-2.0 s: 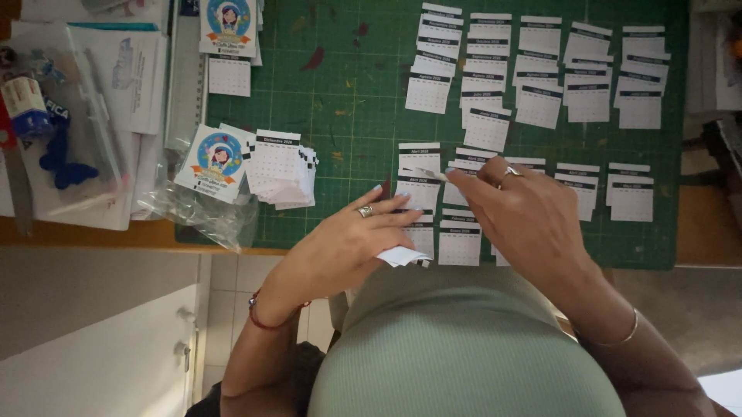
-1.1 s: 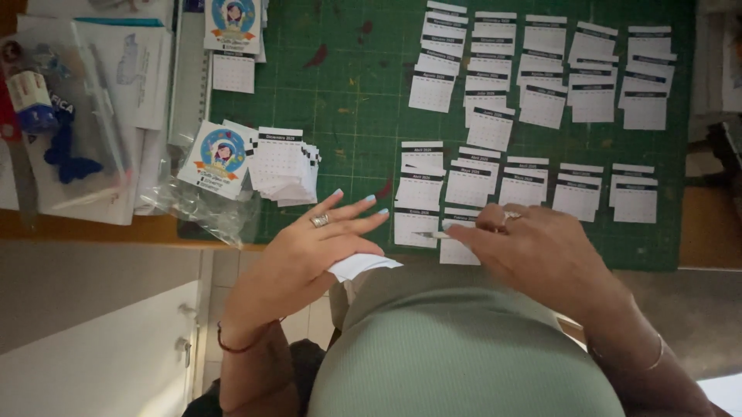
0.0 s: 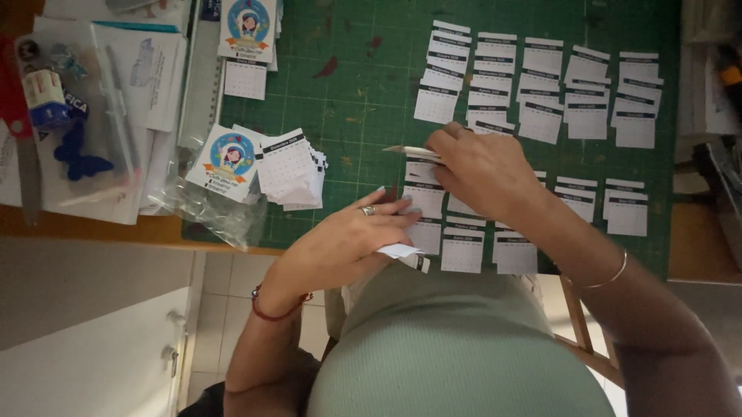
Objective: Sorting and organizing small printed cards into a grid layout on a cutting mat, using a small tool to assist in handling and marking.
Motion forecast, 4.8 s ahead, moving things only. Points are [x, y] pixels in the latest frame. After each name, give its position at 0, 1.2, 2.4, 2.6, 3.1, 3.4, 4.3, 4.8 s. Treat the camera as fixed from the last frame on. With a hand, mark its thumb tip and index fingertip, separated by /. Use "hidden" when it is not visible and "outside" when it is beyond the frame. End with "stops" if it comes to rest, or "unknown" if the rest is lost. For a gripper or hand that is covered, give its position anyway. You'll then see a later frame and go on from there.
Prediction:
white craft knife: [417, 153] [446, 160] [478, 174] [476, 176] [475, 172] [473, 175] [485, 188] [485, 218]
fanned bunch of calendar cards: [401, 253] [406, 255] [404, 252] [404, 252] [404, 253] [403, 251] [378, 259] [391, 285]
April calendar card: [422, 169] [288, 168] stops
left hand: [396, 255]/[410, 250] [391, 251]/[409, 250] [389, 249]/[411, 248] [388, 250]/[412, 248] [391, 248]/[412, 248] [389, 247]/[411, 248] [361, 248]/[396, 252] [377, 271]/[401, 282]
right hand: [438, 169]/[436, 153] [463, 170]/[457, 149] [489, 193]/[464, 169] [489, 192]/[459, 171] [485, 193]/[458, 164] [483, 198]/[456, 169] [488, 215]/[469, 182] [495, 230]/[467, 210]

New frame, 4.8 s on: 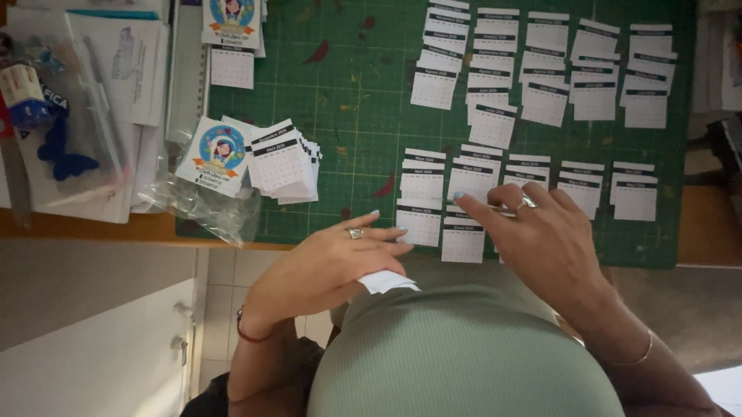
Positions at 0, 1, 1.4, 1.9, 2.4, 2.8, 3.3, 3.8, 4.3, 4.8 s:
white craft knife: [485, 208] [478, 214] [478, 214] [474, 219] [484, 206] [480, 206] [487, 202] [483, 182] [481, 177] [478, 184]
fanned bunch of calendar cards: [387, 281] [389, 280] [390, 280] [391, 281] [385, 281] [378, 273] [379, 262] [378, 261] [378, 261] [370, 214]
left hand: [374, 267]/[398, 278] [362, 267]/[397, 274] [377, 267]/[397, 276] [380, 267]/[400, 276] [358, 266]/[397, 276] [360, 260]/[397, 266] [347, 256]/[398, 256] [350, 256]/[394, 252] [351, 254]/[395, 252] [370, 223]/[389, 221]
right hand: [495, 221]/[466, 201] [492, 235]/[462, 210] [489, 234]/[461, 208] [488, 240]/[456, 213] [499, 226]/[469, 197] [497, 227]/[470, 199] [490, 221]/[469, 189] [487, 193]/[463, 171] [489, 193]/[461, 165] [484, 192]/[457, 173]

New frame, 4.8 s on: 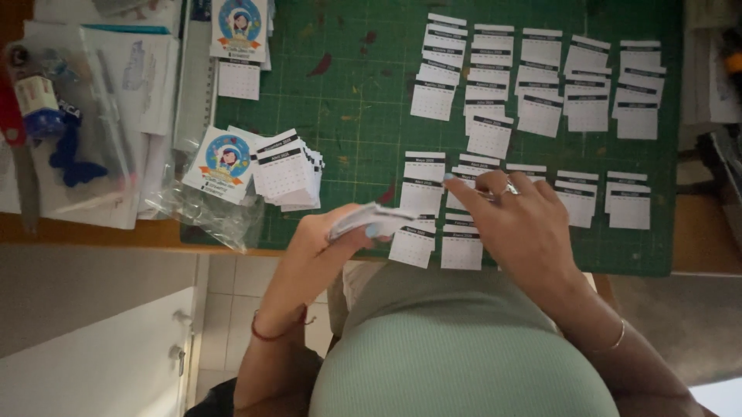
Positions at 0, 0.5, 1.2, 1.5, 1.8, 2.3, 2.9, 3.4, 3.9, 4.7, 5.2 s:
white craft knife: [475, 191] [464, 206] [566, 307] [517, 295] [516, 308] [511, 309] [449, 244] [284, 117] [251, 137] [266, 116] [247, 168]
fanned bunch of calendar cards: [371, 220] [393, 223] [451, 271] [469, 278] [478, 278] [479, 281] [406, 258] [186, 239] [217, 216] [196, 217] [247, 208]
April calendar card: hidden hidden hidden hidden hidden hidden hidden [298, 163] [281, 177] stops
left hand: [370, 228]/[390, 227] [402, 227]/[417, 214] [461, 290]/[482, 288] [470, 276]/[431, 294] [491, 300]/[493, 312] [487, 302]/[489, 310] [427, 269]/[449, 259] [202, 230]/[214, 203] [237, 199]/[244, 186] [219, 223]/[228, 179] [270, 209]/[277, 182]
right hand: [482, 199]/[455, 181] [460, 214]/[443, 189] [576, 304]/[565, 307] [517, 295]/[507, 287] [527, 299]/[509, 293] [514, 301]/[513, 293] [457, 244]/[456, 234] [297, 158]/[340, 139] [264, 166]/[271, 154] [277, 135]/[287, 116] [266, 177]/[272, 174]

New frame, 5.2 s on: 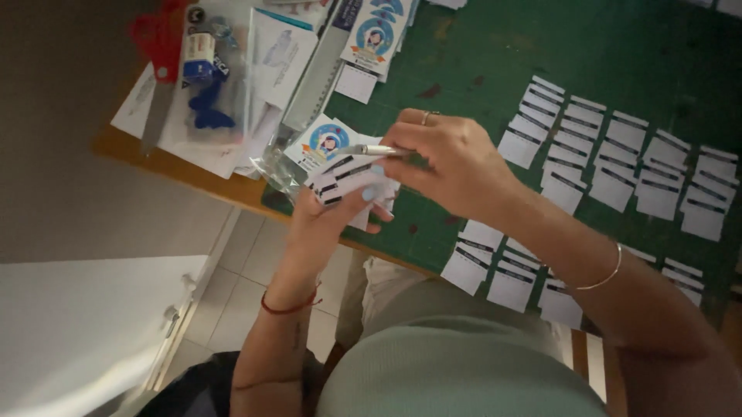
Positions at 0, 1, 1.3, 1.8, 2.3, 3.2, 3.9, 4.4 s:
white craft knife: [371, 151] outside outside [681, 333] [647, 306] [638, 306] [659, 297] [600, 297]
fanned bunch of calendar cards: [350, 185] [379, 244] [391, 223] [380, 231] [462, 248] [488, 256] [541, 266] [557, 285]
February calendar card: hidden [700, 328] [664, 343] [629, 330] [605, 307] [602, 312] [616, 295] hidden
left hand: [372, 192]/[380, 172] [395, 247]/[400, 243] [398, 227]/[401, 224] [400, 231]/[405, 238] [475, 253]/[480, 239] [496, 263]/[510, 252] [550, 278]/[565, 292] [583, 302]/[591, 300]
right hand: [383, 163]/[389, 161] outside [705, 360]/[702, 352] [663, 340]/[664, 342] [636, 306]/[648, 314] [631, 310]/[645, 316] [651, 296]/[663, 292] [588, 299]/[603, 293]

